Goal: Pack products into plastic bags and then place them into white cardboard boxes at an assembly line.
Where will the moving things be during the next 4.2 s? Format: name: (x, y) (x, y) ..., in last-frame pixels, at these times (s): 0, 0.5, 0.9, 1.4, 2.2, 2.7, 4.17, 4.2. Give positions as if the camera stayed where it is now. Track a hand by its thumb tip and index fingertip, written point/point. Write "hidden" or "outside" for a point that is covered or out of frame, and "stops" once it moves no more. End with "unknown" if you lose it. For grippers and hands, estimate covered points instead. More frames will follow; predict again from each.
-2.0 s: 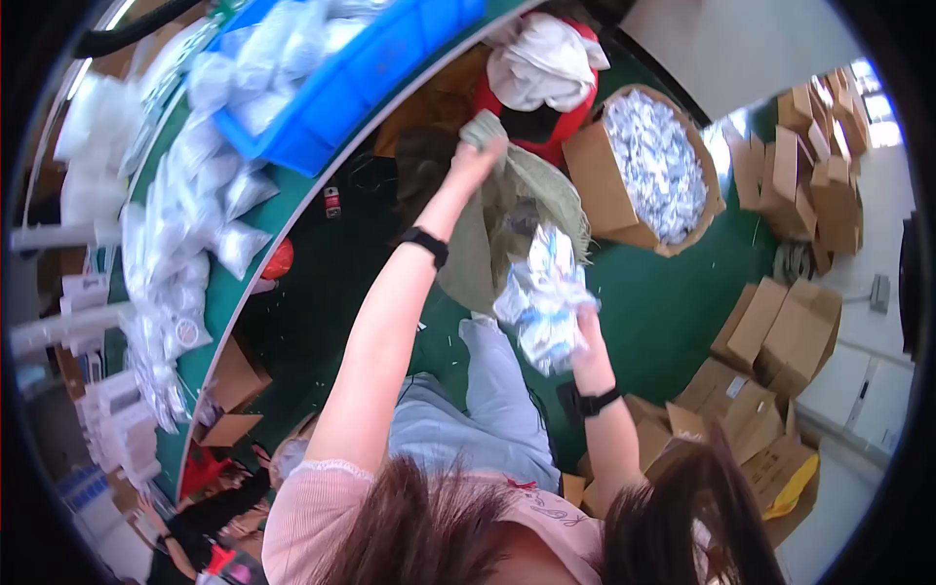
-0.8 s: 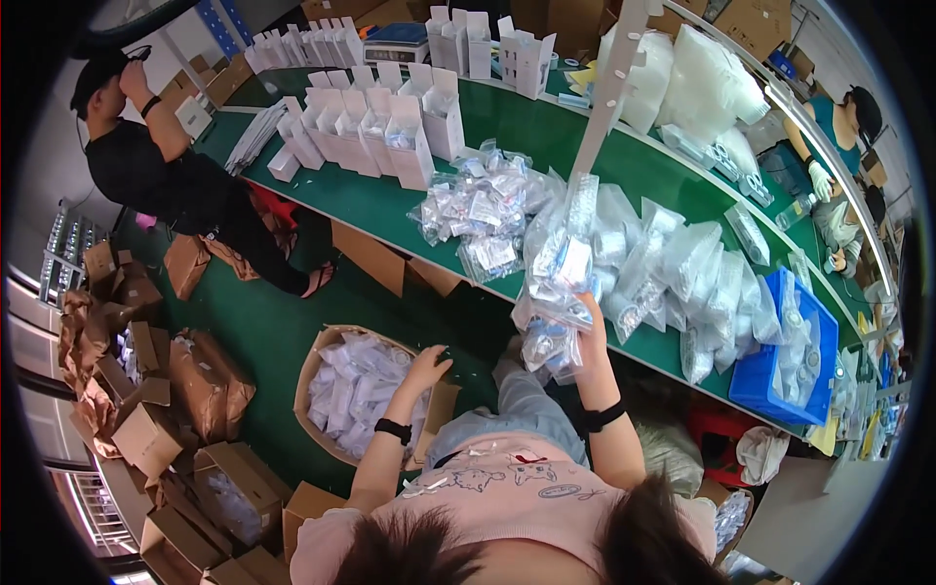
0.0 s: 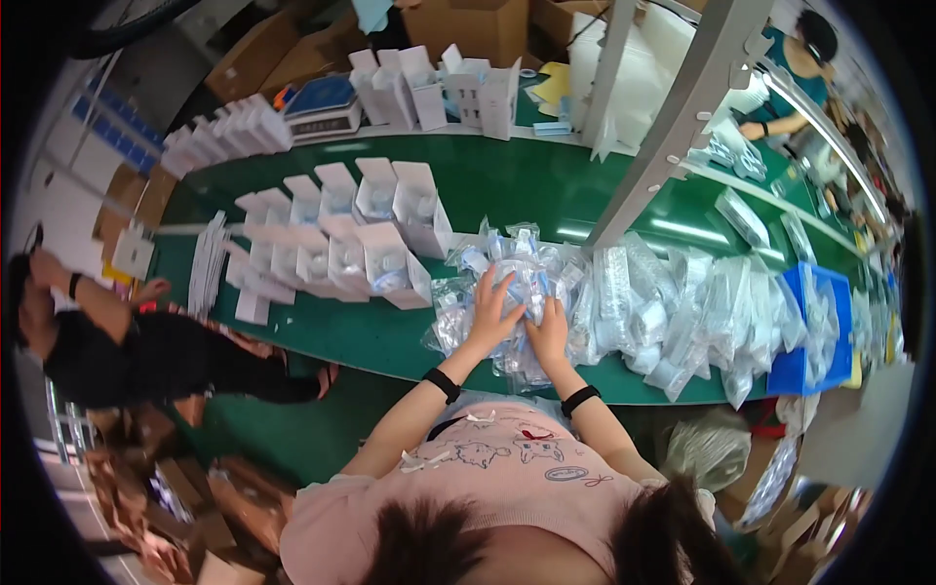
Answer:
pair of open white boxes: (405, 205) (405, 205) (405, 205) (405, 205) (405, 205) (404, 202) (477, 125) (480, 120)
bubble-wrapped product: (743, 218) (743, 218) (743, 218) (743, 218) (743, 218) (743, 218) (666, 219) (673, 231)
left hand: (521, 303)/(512, 271) (518, 315)/(513, 283) (519, 305)/(512, 273) (452, 382)/(458, 356) (382, 184)/(392, 143) (391, 182)/(398, 173) (479, 111)/(466, 97) (478, 114)/(464, 101)
right hand: (528, 317)/(544, 296) (520, 329)/(557, 291) (556, 325)/(557, 302) (537, 374)/(519, 330) (506, 384)/(503, 351) (537, 363)/(542, 332) (662, 240)/(677, 220) (667, 254)/(686, 229)

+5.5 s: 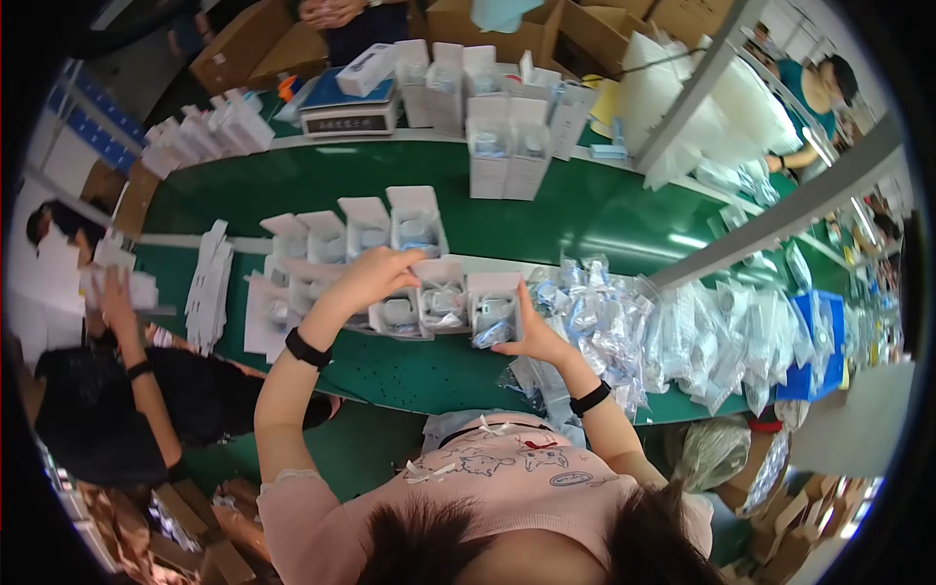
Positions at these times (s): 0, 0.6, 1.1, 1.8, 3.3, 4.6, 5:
open white box: (494, 310) (775, 341) (702, 198) (521, 159) stops
pair of open white boxes: (420, 300) (504, 288) (608, 181) (593, 170) (555, 151) stops
open white box: (417, 224) (417, 224) (417, 224) (417, 224) (551, 262) (767, 266) (783, 250)
pair of open white boxes: (348, 237) (348, 237) (348, 237) (348, 237) (352, 253) (622, 156) (664, 198)
left hand: (417, 283)/(419, 259) (474, 252)/(464, 248) (601, 152)/(587, 148) (598, 132)/(596, 124) (340, 224)/(347, 213) (713, 123)/(714, 116) (716, 171)/(721, 167)
right hand: (495, 348)/(519, 273) (768, 391)/(807, 337) (700, 191)/(734, 190) (791, 257)/(807, 254) (541, 322)/(563, 251) (747, 243)/(763, 249) (777, 326)/(788, 314)

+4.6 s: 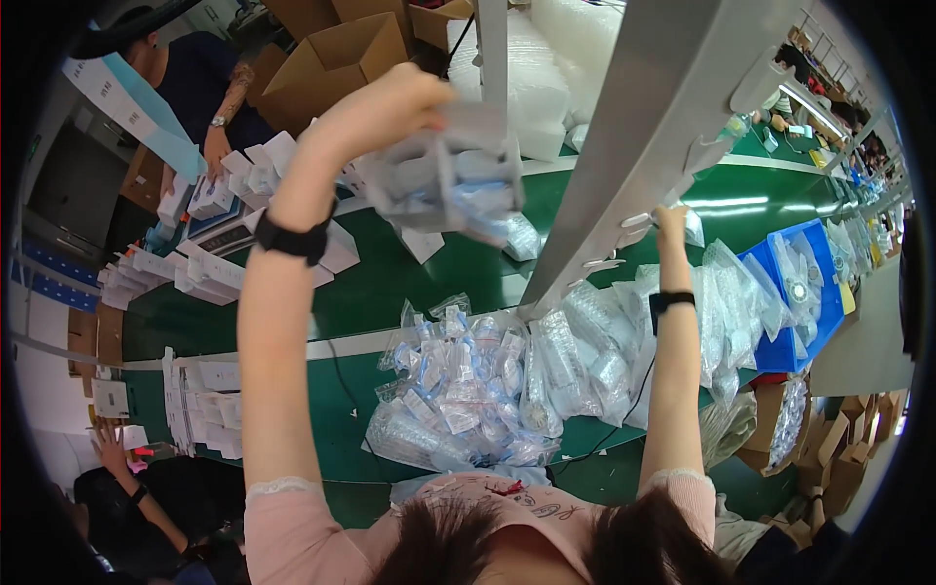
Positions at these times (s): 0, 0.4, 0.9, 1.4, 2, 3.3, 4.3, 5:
open white box: (682, 225) (405, 246) stops
pair of open white boxes: (446, 175) (544, 181) (530, 179) (332, 235) stops
bubble-wrapped product: (518, 235) (518, 235) (518, 235) (437, 220) (365, 359) (361, 453) stops
open white box: hidden hidden hidden hidden (187, 417) (225, 338) (284, 264) (284, 264)
open white box: hidden hidden hidden (261, 413) (261, 413) (437, 343) (621, 189) (575, 197)
left hand: (439, 116)/(436, 107) (549, 144)/(557, 136) (496, 158)/(490, 143) (317, 524)/(309, 476) (204, 443)/(188, 427) (198, 326)/(194, 308) (299, 401)/(272, 358) (208, 413)/(194, 391)
right hand: (653, 202)/(680, 199) (696, 321)/(713, 296) (652, 370)/(665, 350) (443, 253)/(442, 212) (369, 381)/(378, 340) (450, 396)/(472, 320) (613, 207)/(635, 193) (268, 427)/(242, 373)

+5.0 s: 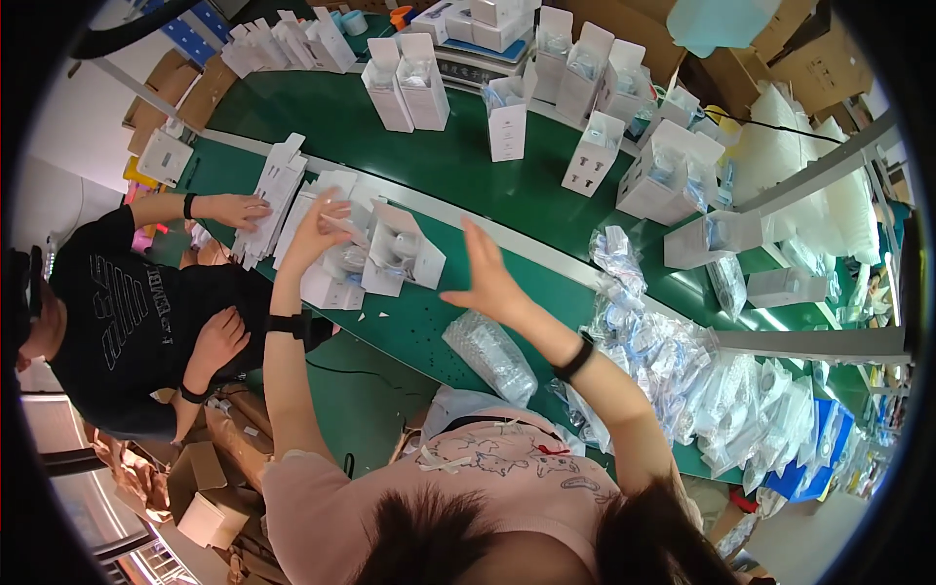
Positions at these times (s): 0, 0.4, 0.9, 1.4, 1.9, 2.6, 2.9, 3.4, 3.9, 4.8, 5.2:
open white box: (787, 287) (787, 287) (787, 287) (787, 287) (784, 273) (737, 251) stops
open white box: (402, 252) (494, 299) (821, 403) (806, 317) (798, 315) stops
open white box: (345, 252) (390, 263) (775, 327) (802, 310) (750, 290) stops
small clump of accessory bags: (614, 254) (614, 254) (614, 254) (614, 254) (614, 254) (540, 229) (564, 311) stops
small accessory bag: hidden hidden hidden hidden hidden hidden (598, 244) (598, 244) (536, 254) (528, 285) (528, 285)
small accessory bag: hidden hidden hidden (626, 299) (626, 299) (565, 343) (574, 347) hidden hidden hidden hidden
bubble-wrapped product: (727, 285) (727, 285) (727, 285) (727, 285) (727, 285) (727, 285) (669, 226) (683, 252) (686, 380) (654, 395) (696, 348)
open white box: hidden hidden hidden hidden hidden hidden hidden hidden (433, 273) (487, 262) (612, 309)
left hand: (348, 231)/(345, 195) (375, 238)/(367, 233) (751, 288)/(747, 275) (777, 278)/(772, 268) (762, 296)/(763, 263) (551, 262)/(558, 238) (568, 346)/(579, 321) (612, 365)/(624, 345) (544, 294)/(545, 268) (519, 253)/(500, 214) (609, 338)/(627, 277)
right hand: (448, 294)/(467, 219) (508, 354)/(524, 278) (804, 410)/(823, 417) (794, 310)/(804, 309) (816, 400)/(828, 407) (575, 353)/(568, 324) (653, 226)/(669, 197) (683, 257)/(715, 225) (725, 379)/(713, 340) (699, 398)/(682, 363) (744, 339)/(725, 314)

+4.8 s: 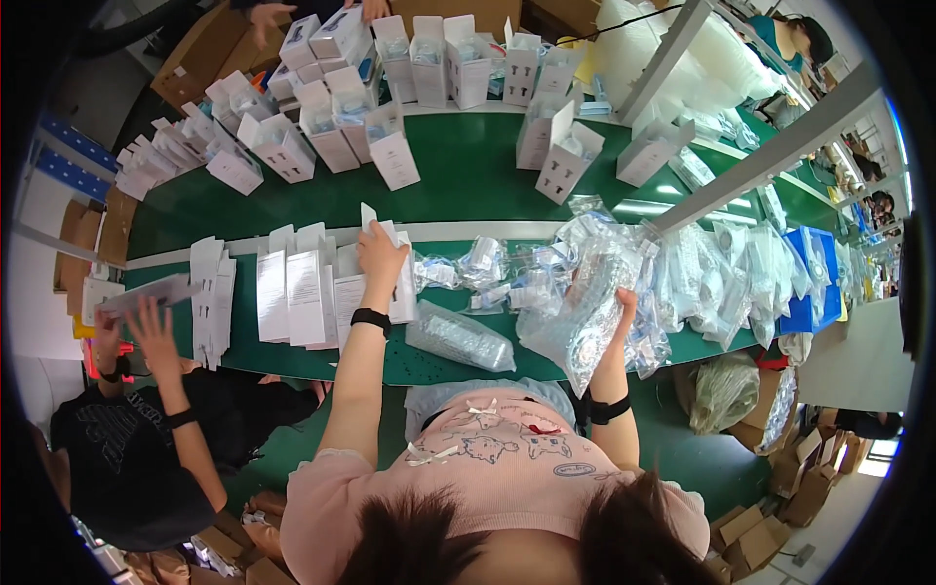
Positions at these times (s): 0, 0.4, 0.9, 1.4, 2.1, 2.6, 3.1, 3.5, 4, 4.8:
bubble-wrapped product: (461, 338) (461, 338) (461, 338) (461, 338) (461, 338) (461, 338) (461, 338) (461, 338) (523, 317) (585, 300)
bubble-wrapped product: (585, 310) (615, 246) (595, 224) (583, 209) hidden hidden hidden hidden hidden hidden
open white box: (385, 266) (497, 249) (510, 227) (534, 227) (560, 231) (573, 228) (575, 231) (569, 250) (691, 162) (667, 148)
small accessory bag: hidden hidden (595, 209) (575, 229) (575, 227) (580, 231) (571, 236) (565, 255) hidden hidden
open white box: (351, 297) (351, 297) (351, 297) (351, 297) (351, 297) (351, 297) (351, 297) (351, 297) (351, 297) (391, 316)
left hand: (406, 245)/(374, 219) (500, 276)/(481, 213) (505, 268)/(469, 239) (531, 266)/(497, 235) (542, 224)/(537, 223) (542, 224)/(534, 222) (544, 225)/(540, 225) (541, 250)/(538, 246) (483, 338)/(487, 301) (429, 309)/(421, 277)
right hand: (625, 289)/(593, 266) (642, 211)/(612, 199) (540, 248)/(536, 228) (563, 247)/(559, 234) (577, 248)/(578, 233) (545, 269)/(553, 249) (574, 266)/(588, 214) (559, 281)/(562, 231) (670, 158)/(698, 166) (642, 169)/(661, 164)

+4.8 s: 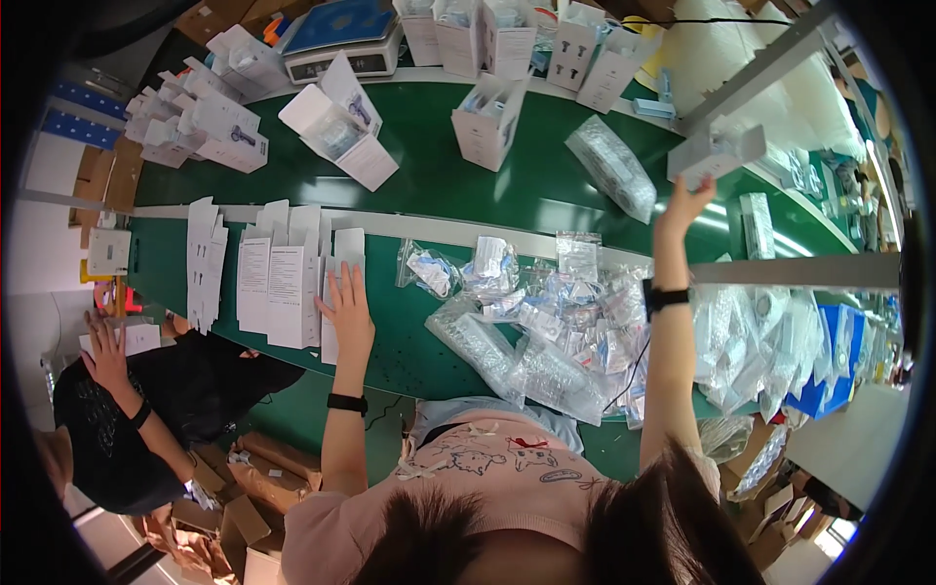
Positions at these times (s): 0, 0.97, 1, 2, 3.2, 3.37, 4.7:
open white box: (717, 154) (711, 172) stops
open white box: (344, 297) (448, 291) (451, 289) (459, 285) (445, 289) (442, 293) (750, 195)
bubble-wrapped product: (611, 168) (587, 163) (587, 162) (476, 303) hidden hidden hidden
small accessory bag: hidden hidden hidden (541, 272) (494, 280) (494, 281) hidden
open white box: (297, 285) (297, 285) (297, 285) (297, 285) (297, 285) (297, 285) (522, 332)
left hand: (363, 306)/(353, 270) (464, 319)/(430, 269) (466, 317)/(434, 269) (484, 318)/(439, 307) (453, 316)/(461, 303) (449, 321)/(452, 303) (487, 341)/(458, 310)
right hand: (676, 174)/(704, 173) (583, 173)/(582, 132) (584, 178)/(582, 136) (531, 253)/(530, 226) (495, 341)/(499, 316) (488, 343)/(489, 317) (707, 201)/(738, 218)

